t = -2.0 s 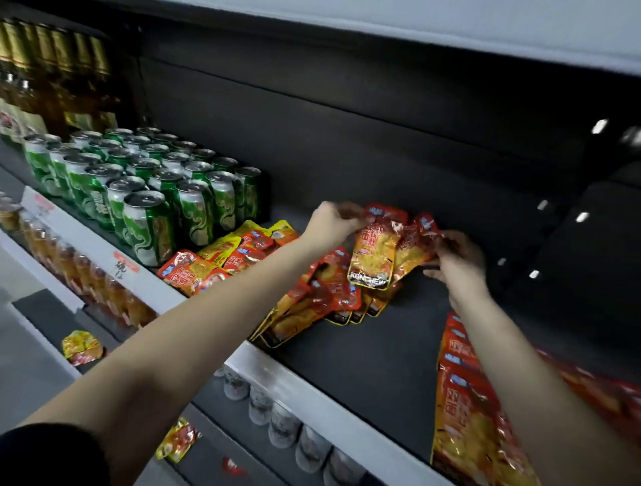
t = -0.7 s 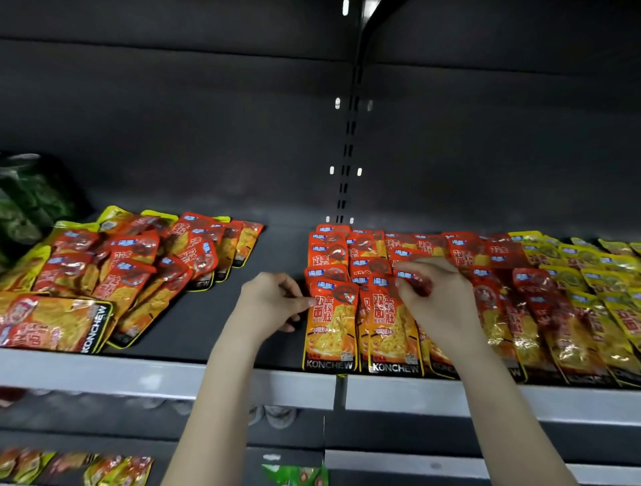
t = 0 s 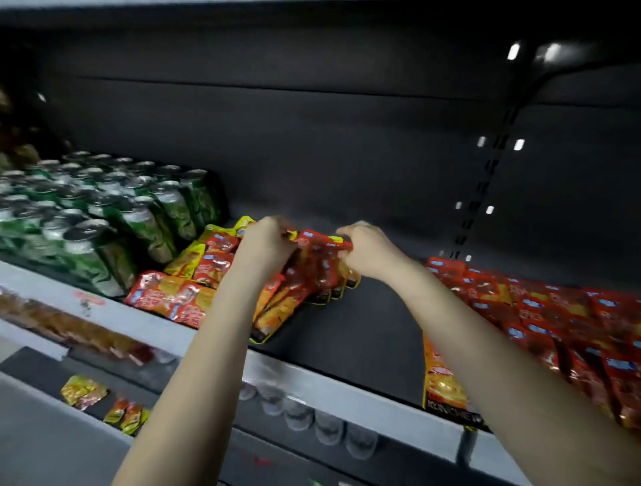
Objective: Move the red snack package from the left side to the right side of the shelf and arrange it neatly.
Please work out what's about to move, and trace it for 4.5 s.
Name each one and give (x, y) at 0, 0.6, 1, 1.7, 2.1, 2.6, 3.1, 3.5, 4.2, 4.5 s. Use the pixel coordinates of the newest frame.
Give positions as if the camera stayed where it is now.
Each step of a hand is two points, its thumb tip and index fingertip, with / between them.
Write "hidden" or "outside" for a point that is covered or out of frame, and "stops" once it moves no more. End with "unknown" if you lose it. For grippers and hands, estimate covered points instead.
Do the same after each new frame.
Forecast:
red snack packet: hidden (258, 254) (250, 232) (331, 292) (335, 328) (324, 318) (386, 326) (391, 325) (404, 294) (409, 291)
red snack packet: hidden (314, 280) (314, 285) (371, 273) (342, 246) (354, 239) (410, 247) (398, 267) (404, 256) (404, 256)
left hand: (293, 242)/(294, 229) (257, 241)/(250, 239) (236, 203)/(234, 204) (330, 255)/(327, 252) (341, 285)/(342, 285) (320, 275)/(320, 276) (389, 296)/(386, 271) (403, 361)/(398, 293) (416, 317)/(403, 269) (412, 312)/(406, 265)
right hand: (342, 253)/(339, 233) (282, 254)/(289, 226) (311, 264)/(300, 238) (373, 250)/(365, 237) (355, 235)/(356, 229) (374, 204)/(378, 199) (437, 218)/(428, 215) (412, 242)/(398, 242) (477, 222)/(450, 211) (481, 243)/(454, 236)

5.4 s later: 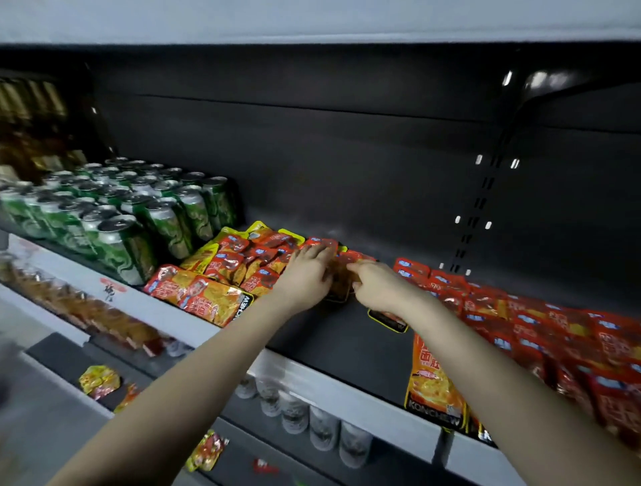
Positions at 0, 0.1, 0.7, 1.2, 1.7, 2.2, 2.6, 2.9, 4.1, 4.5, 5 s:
red snack packet: (322, 251) (327, 258) (321, 265) (326, 270) (340, 265) (385, 347) (391, 353) (397, 343) hidden (393, 335) (393, 335)
red snack packet: (333, 282) (333, 282) (336, 284) (341, 285) (355, 267) (413, 297) (413, 302) (406, 293) hidden hidden hidden
red snack packet: hidden hidden hidden hidden hidden (304, 263) (304, 263) (304, 263) (278, 251) (283, 241) (304, 247)
red snack packet: hidden hidden hidden hidden hidden hidden hidden hidden (317, 260) (323, 264) (333, 269)
left hand: (328, 270)/(333, 242) (317, 263)/(319, 239) (312, 251)/(311, 226) (306, 249)/(318, 233) (332, 230)/(342, 230) (390, 303)/(395, 302) (396, 304)/(401, 307) (398, 294)/(401, 297) (283, 236)/(285, 237) (281, 211)/(288, 209) (303, 213)/(310, 209)
right hand: (358, 280)/(345, 267) (350, 269)/(342, 258) (329, 258)/(335, 238) (333, 267)/(340, 244) (373, 243)/(370, 226) (428, 277)/(422, 265) (426, 284)/(420, 273) (423, 269)/(414, 256) (321, 244)/(321, 226) (334, 242)/(332, 231) (363, 257)/(352, 234)

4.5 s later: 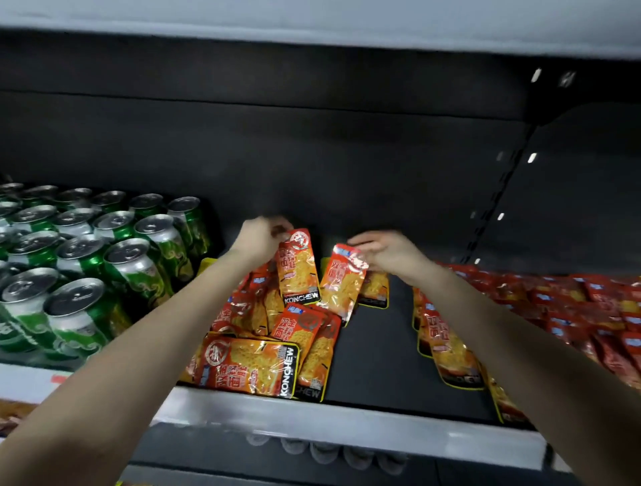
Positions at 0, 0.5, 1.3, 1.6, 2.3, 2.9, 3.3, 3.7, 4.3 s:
red snack packet: (297, 267) (326, 269) (328, 293) (329, 303) (450, 364) (460, 366) stops
red snack packet: (343, 282) (359, 286) (364, 302) (362, 300) (475, 322) (458, 310) (451, 311) hidden hidden
left hand: (285, 231)/(289, 226) (314, 230)/(318, 224) (312, 258)/(324, 255) (317, 273)/(325, 266) (442, 319)/(451, 316) (455, 327)/(441, 303) (377, 295)/(378, 272) (311, 271)/(301, 266) (348, 285)/(332, 255)
right hand: (355, 258)/(347, 244) (396, 270)/(374, 246) (415, 277)/(397, 264) (364, 304)/(366, 272) (474, 309)/(464, 292) (487, 298)/(462, 286) (455, 278)/(429, 271) (355, 269)/(345, 248) (357, 281)/(355, 262)

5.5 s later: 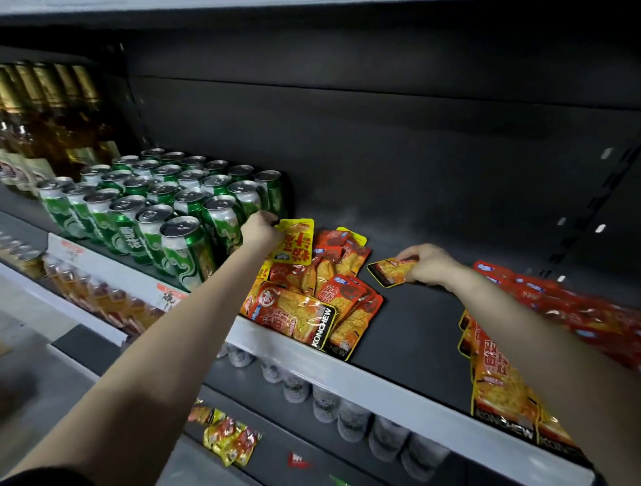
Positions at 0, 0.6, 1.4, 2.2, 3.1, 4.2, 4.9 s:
red snack packet: (393, 271) (412, 280) (420, 304) (424, 312) (426, 307) (468, 291) (445, 330)
red snack packet: (354, 325) (353, 324) (376, 279) (462, 272) (450, 268) hidden hidden
red snack packet: hidden hidden (342, 330) (342, 330) (350, 325) (431, 307) (454, 283)
left hand: (279, 233)/(276, 221) (367, 287)/(368, 285) (387, 240)/(390, 245) (454, 241)/(454, 231) (368, 305)/(369, 284) (434, 268)/(445, 269) (439, 284)/(436, 269)
right hand: (406, 275)/(394, 259) (421, 284)/(396, 272) (417, 307)/(397, 306) (482, 286)/(496, 246) (402, 325)/(395, 280) (482, 281)/(470, 261) (433, 302)/(445, 285)

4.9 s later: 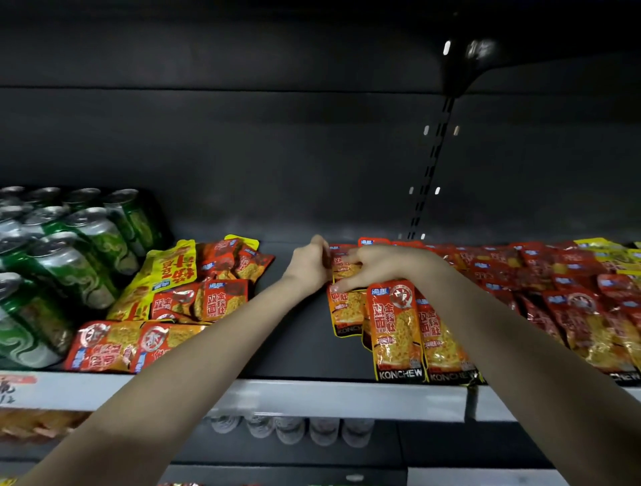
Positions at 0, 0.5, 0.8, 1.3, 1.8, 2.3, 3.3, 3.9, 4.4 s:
red snack packet: (347, 309) (348, 314) (348, 314) (348, 309) (343, 312) (346, 313) (345, 298) (332, 257) hidden
red snack packet: (344, 265) (348, 271) (347, 270) (348, 267) (348, 267) (348, 267) (348, 236) (350, 261) (346, 302)
left hand: (332, 269)/(327, 255) (357, 341)/(349, 272) (357, 340)/(350, 276) (355, 334)/(350, 273) (351, 330)/(353, 263) (350, 326)/(354, 270) (359, 330)/(318, 261) (341, 308)/(327, 260) (348, 318)/(338, 264)
right hand: (328, 289)/(338, 268) (352, 277)/(343, 248) (367, 249)/(349, 243) (368, 239)/(351, 231) (380, 327)/(367, 276) (388, 298)/(382, 255) (367, 208)/(356, 188) (363, 231)/(348, 216) (355, 258)/(334, 255)

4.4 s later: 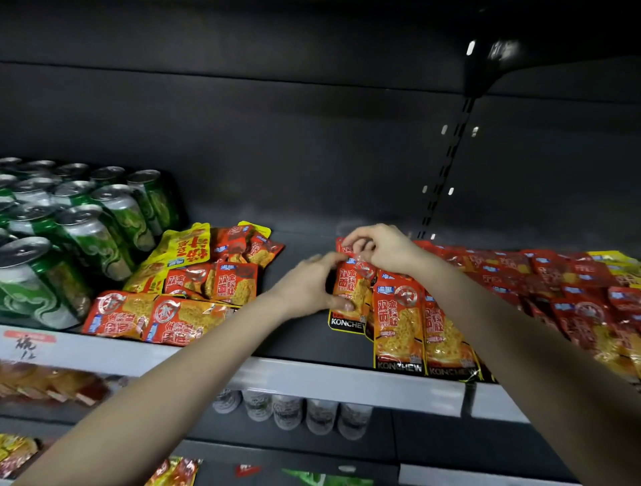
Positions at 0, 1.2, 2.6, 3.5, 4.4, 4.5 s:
red snack packet: (190, 321) (205, 326) (261, 252) (349, 311) (353, 325) (353, 325)
red snack packet: (233, 283) (230, 283) (314, 238) (371, 263) (351, 260) (351, 260)
left hand: (353, 308)/(347, 255) (198, 295)/(194, 282) (229, 226)/(246, 229) (362, 260)/(365, 261) (262, 232)/(268, 225) (244, 240)/(252, 231)
right hand: (364, 251)/(343, 247) (234, 292)/(218, 260) (318, 221)/(310, 198) (380, 261)/(356, 265) (360, 222)/(332, 223) (333, 224)/(303, 226)

